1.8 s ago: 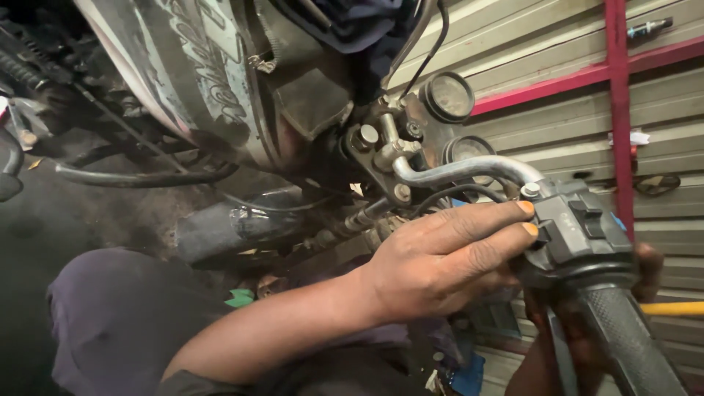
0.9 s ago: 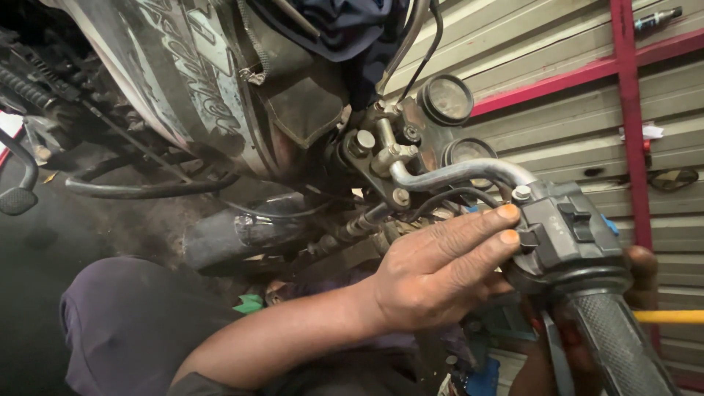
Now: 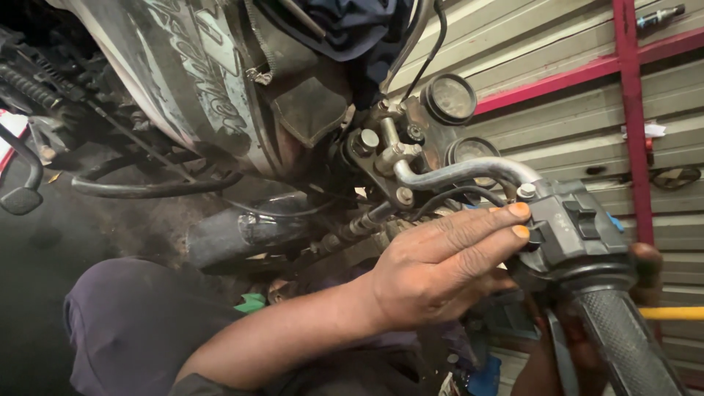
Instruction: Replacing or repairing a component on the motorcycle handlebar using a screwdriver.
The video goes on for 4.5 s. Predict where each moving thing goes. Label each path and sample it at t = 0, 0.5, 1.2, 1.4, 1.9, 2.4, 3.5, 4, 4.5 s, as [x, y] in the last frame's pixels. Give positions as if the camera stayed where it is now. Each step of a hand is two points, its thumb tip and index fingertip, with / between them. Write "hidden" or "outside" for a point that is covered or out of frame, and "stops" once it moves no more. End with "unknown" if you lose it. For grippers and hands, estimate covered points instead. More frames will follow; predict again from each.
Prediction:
screwdriver with yellow shaft and green handle: [663, 314] [656, 309] [668, 319] [671, 316] [665, 320] [677, 320] hidden hidden [702, 317]
left hand: [506, 280]/[523, 234] [501, 275]/[514, 230] [503, 279]/[512, 235] [503, 277]/[506, 235] [509, 282]/[501, 230] [510, 289]/[524, 236] [511, 296]/[507, 251] [512, 297]/[507, 254] [512, 295]/[525, 245]
right hand: [623, 267]/[594, 244] [626, 246]/[595, 224] [609, 236]/[578, 212] [628, 249]/[596, 225] [666, 281]/[633, 256] outside/[684, 288] unknown

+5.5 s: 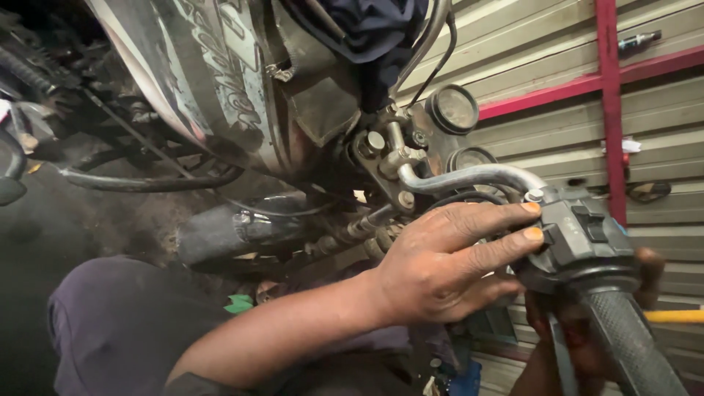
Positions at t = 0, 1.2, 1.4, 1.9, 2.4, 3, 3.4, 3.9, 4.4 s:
screwdriver with yellow shaft and green handle: [667, 317] [622, 274] [625, 276] [613, 270] [614, 262] [647, 298] [572, 304] [490, 301] [468, 287]
left hand: [516, 290]/[536, 238] [528, 291]/[550, 242] [531, 289]/[552, 241] [528, 277]/[552, 236] [522, 274]/[552, 233] [553, 299]/[584, 251] [600, 315]/[622, 266] [564, 281]/[566, 242] [485, 252]/[478, 218]
right hand: [651, 290]/[608, 242] [554, 308]/[572, 225] [557, 308]/[574, 224] [547, 300]/[568, 219] [551, 293]/[569, 215] [612, 319]/[623, 259] [550, 315]/[547, 287] [482, 319]/[468, 293] [463, 309]/[445, 285]

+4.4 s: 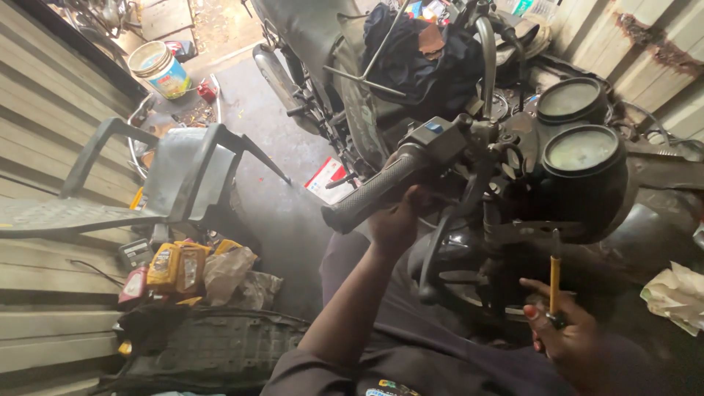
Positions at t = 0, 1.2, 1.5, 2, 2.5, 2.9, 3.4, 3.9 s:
screwdriver with yellow shaft and green handle: [554, 291] [542, 290] [546, 291] [544, 290] [542, 293] [529, 292] [525, 294] [523, 294]
left hand: [419, 190]/[405, 164] [416, 191]/[413, 176] [403, 188]/[401, 179] [419, 184]/[411, 175] [415, 183]/[408, 181] [419, 185]/[403, 156] [418, 187]/[400, 153] [420, 185]/[410, 160]
right hand: [525, 306]/[524, 286] [515, 305]/[513, 285] [520, 305]/[517, 288] [522, 308]/[518, 286] [519, 309]/[516, 290] [509, 312]/[505, 290] stops

